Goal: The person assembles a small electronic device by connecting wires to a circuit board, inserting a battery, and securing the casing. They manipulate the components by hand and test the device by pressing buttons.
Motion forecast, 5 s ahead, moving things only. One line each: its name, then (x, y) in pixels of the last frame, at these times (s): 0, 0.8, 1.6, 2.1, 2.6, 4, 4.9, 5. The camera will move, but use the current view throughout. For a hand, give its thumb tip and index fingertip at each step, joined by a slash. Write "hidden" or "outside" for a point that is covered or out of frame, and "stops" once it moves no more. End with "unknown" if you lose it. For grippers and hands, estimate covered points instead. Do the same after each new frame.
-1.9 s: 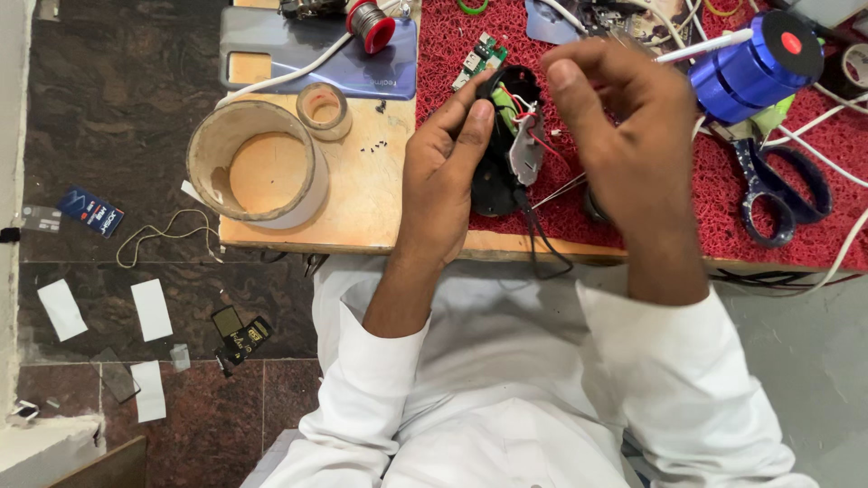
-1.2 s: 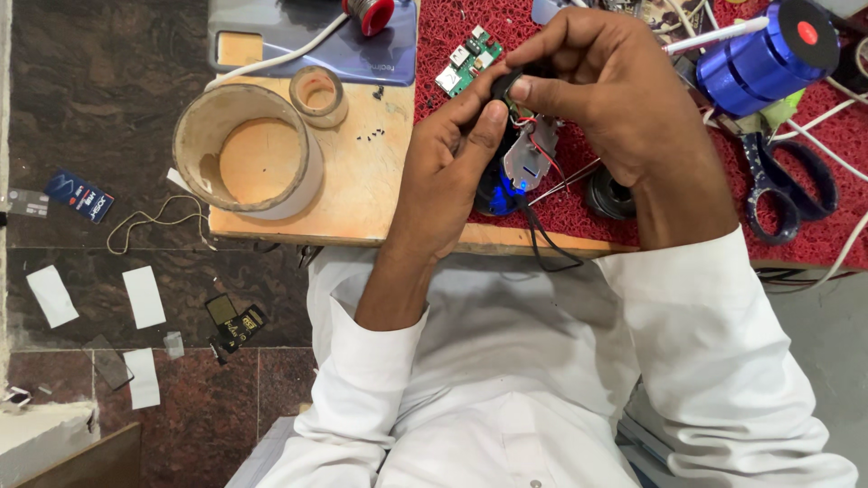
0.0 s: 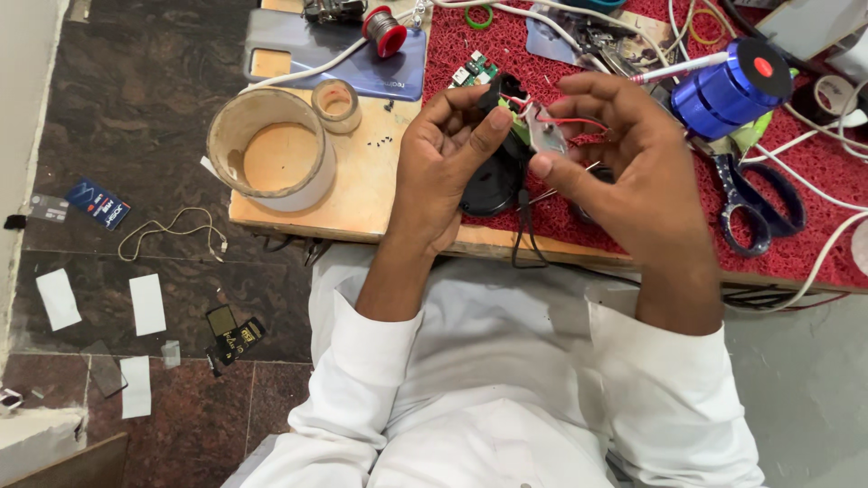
black round speaker casing with wired circuit board and battery: (515, 119) (504, 56) (493, 73) (498, 87) (503, 99) (490, 106) (488, 123) (489, 125)
black wrist strap: (525, 235) (521, 210) (541, 138) (703, 111) (696, 56) (576, 85) (602, 101) (604, 103)
left hand: (498, 118)/(494, 92) (533, 45)/(498, 22) (476, 25)/(493, 29) (487, 38)/(507, 38) (490, 47)/(519, 52) (476, 37)/(516, 54) (476, 37)/(518, 62) (478, 37)/(522, 66)
right hand: (538, 166)/(564, 86) (543, 110)/(605, 37) (555, 162)/(565, 151) (690, 10)/outside outside (581, 108)/(572, 66) (609, 82)/(598, 57) (613, 76)/(600, 56)

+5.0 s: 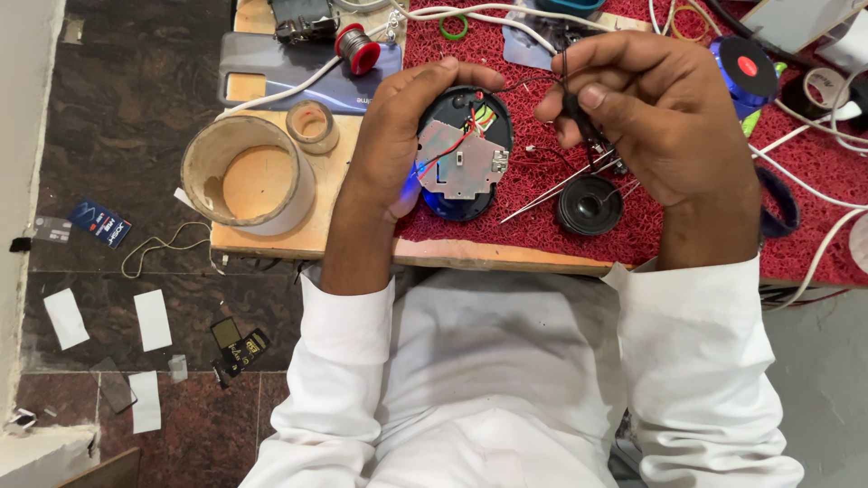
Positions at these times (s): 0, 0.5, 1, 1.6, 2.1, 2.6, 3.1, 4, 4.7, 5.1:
black round speaker casing with wired circuit board and battery: (464, 144) (462, 145) (463, 147) (461, 155) (460, 157) (460, 155) (463, 159) (525, 272) (545, 250) (556, 255)
black wrist strap: (578, 117) (568, 137) (538, 170) (617, 174) (617, 180) (592, 169) (599, 191) (662, 335) (621, 313) (594, 340)
left hand: (446, 58)/(493, 84) (446, 63)/(491, 85) (449, 64)/(491, 86) (457, 74)/(497, 93) (455, 77)/(494, 94) (454, 73)/(492, 97) (461, 80)/(498, 105) (524, 228)/(543, 200) (590, 238)/(554, 186) (575, 232)/(549, 197)
right hand: (585, 90)/(571, 70) (580, 135)/(560, 104) (555, 186)/(543, 169) (593, 190)/(622, 129) (588, 185)/(615, 137) (602, 177)/(602, 156) (613, 174)/(594, 154) (563, 303)/(585, 286) (567, 317)/(608, 232) (699, 285)/(612, 246)

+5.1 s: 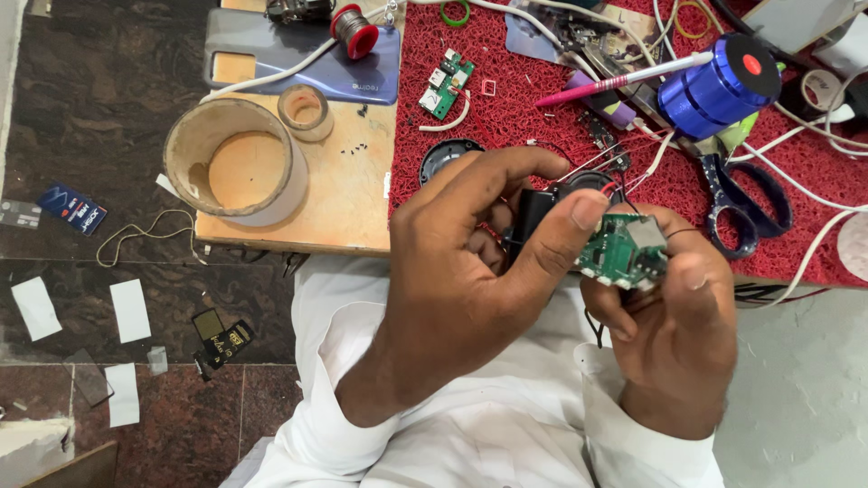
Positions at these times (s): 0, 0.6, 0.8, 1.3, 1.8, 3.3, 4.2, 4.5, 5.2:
black round speaker casing with wired circuit board and battery: (559, 237) (560, 240) (574, 207) (584, 248) (575, 262) (482, 198) (475, 197) (479, 195) (484, 203)
black wrist strap: (595, 325) (610, 328) (619, 323) (604, 337) (602, 343) (631, 279) (634, 340) (637, 338) (620, 293)
left hand: (585, 210)/(555, 175) (547, 177)/(559, 186) (597, 219)/(578, 165) (638, 299)/(633, 175) (613, 320)/(611, 163) (445, 161)/(497, 135) (439, 154)/(483, 142) (441, 153)/(484, 147) (453, 164)/(496, 137)
right hand: (705, 267)/(612, 231) (721, 218)/(604, 238) (742, 226)/(644, 230) (729, 241)/(657, 239) (716, 231)/(623, 219) (631, 301)/(639, 237) (659, 293)/(633, 223) (662, 291)/(640, 215) (640, 274)/(635, 232)

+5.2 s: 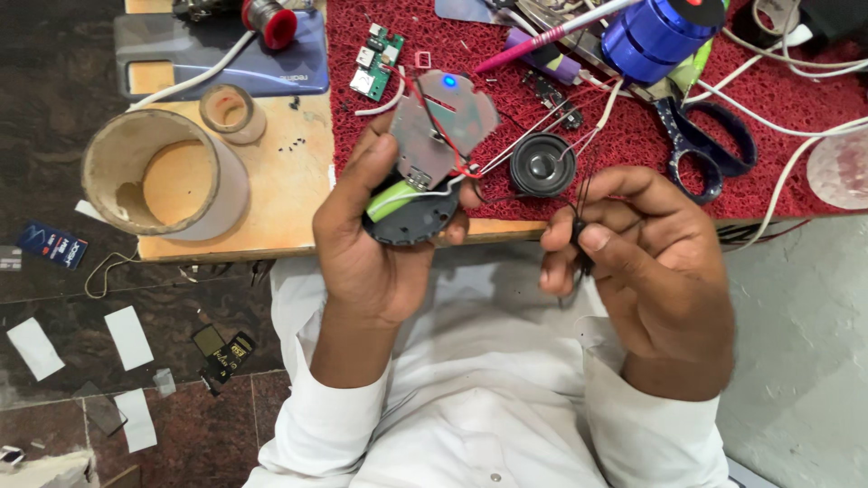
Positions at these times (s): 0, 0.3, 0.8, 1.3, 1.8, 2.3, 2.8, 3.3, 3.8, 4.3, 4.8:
black round speaker casing with wired circuit board and battery: (420, 180) (428, 190) (419, 184) (463, 201) (468, 215) (465, 217) (485, 230) (530, 235) (517, 214) (521, 212) (512, 223)
black wrist strap: (580, 253) (578, 242) (578, 263) hidden hidden hidden (472, 291) (536, 283) (604, 274) (593, 270) (567, 286)
left hand: (377, 144)/(421, 108) (389, 152)/(433, 116) (374, 146)/(421, 108) (438, 172)/(456, 145) (443, 170)/(480, 157) (383, 172)/(483, 133) (431, 206)/(497, 131) (483, 226)/(517, 160) (430, 171)/(514, 127) (443, 169)/(519, 134) (477, 182)/(534, 150)
right hand: (597, 231)/(589, 187) (587, 231)/(584, 184) (603, 247)/(587, 215) (602, 217)/(597, 176) (578, 205)/(588, 194) (536, 261)/(558, 242) (500, 297)/(523, 246) (614, 305)/(608, 256) (685, 253)/(662, 195) (675, 245)/(649, 213) (520, 297)/(548, 241)

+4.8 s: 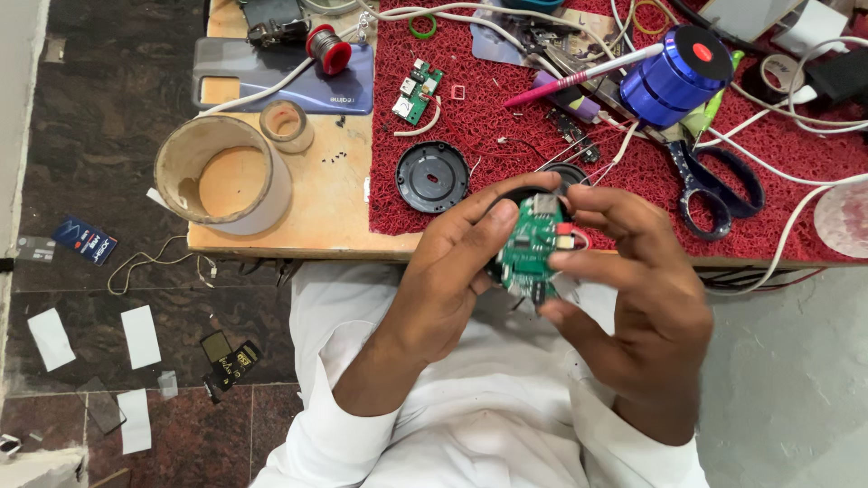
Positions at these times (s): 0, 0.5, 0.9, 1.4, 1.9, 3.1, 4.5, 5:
black round speaker casing with wired circuit board and battery: (529, 241) (499, 245) (490, 246) (499, 254) (480, 233) (467, 241) (494, 232) (518, 253)
black wrist strap: (576, 305) (557, 318) (545, 327) (566, 257) (585, 242) (553, 245) hidden (572, 329)
left hand: (500, 204)/(551, 182) (472, 195)/(530, 184) (462, 193)/(520, 183) (478, 195)/(537, 207) (463, 185)/(516, 179) (453, 203)/(494, 195) (459, 196)/(495, 174) (471, 224)/(500, 192)
right hand: (533, 306)/(561, 257) (546, 311)/(575, 229) (559, 295)/(553, 274) (570, 259)/(569, 235) (573, 254)/(593, 213) (527, 241)/(537, 209) (573, 254)/(566, 230) (579, 272)/(569, 248)

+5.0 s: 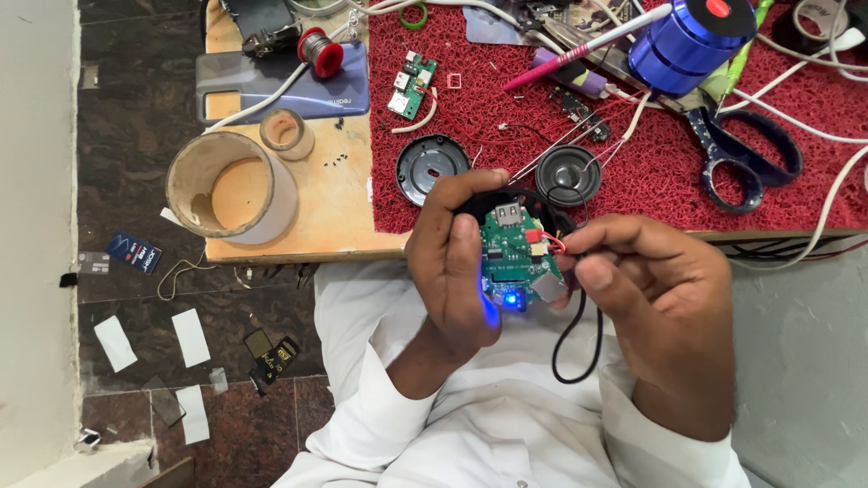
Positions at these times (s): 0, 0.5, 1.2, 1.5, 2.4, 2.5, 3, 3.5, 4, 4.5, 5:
black round speaker casing with wired circuit board and battery: (515, 248) (520, 249) (514, 240) (527, 233) (510, 229) (515, 232) (530, 230) (542, 236) (544, 260) (541, 262) (541, 268)
black wrist strap: (579, 325) (582, 324) (578, 308) (601, 304) (570, 269) (531, 282) hidden hidden hidden hidden hidden
left hand: (460, 222)/(492, 184) (482, 239)/(511, 195) (451, 212)/(499, 178) (469, 202)/(502, 180) (451, 165)/(502, 189) (462, 171)/(509, 188) (527, 198)/(521, 186) (541, 216)/(544, 193) (533, 216)/(565, 221) (529, 215)/(560, 223) (528, 223)/(559, 216)
right hand: (584, 264)/(574, 238) (571, 261)/(579, 228) (583, 255)/(599, 231) (612, 224)/(606, 201) (593, 257)/(595, 249) (580, 269)/(567, 263) (570, 254)/(564, 239) (634, 241)/(621, 227) (592, 278)/(610, 257) (595, 285)/(614, 263) (599, 285)/(610, 265)

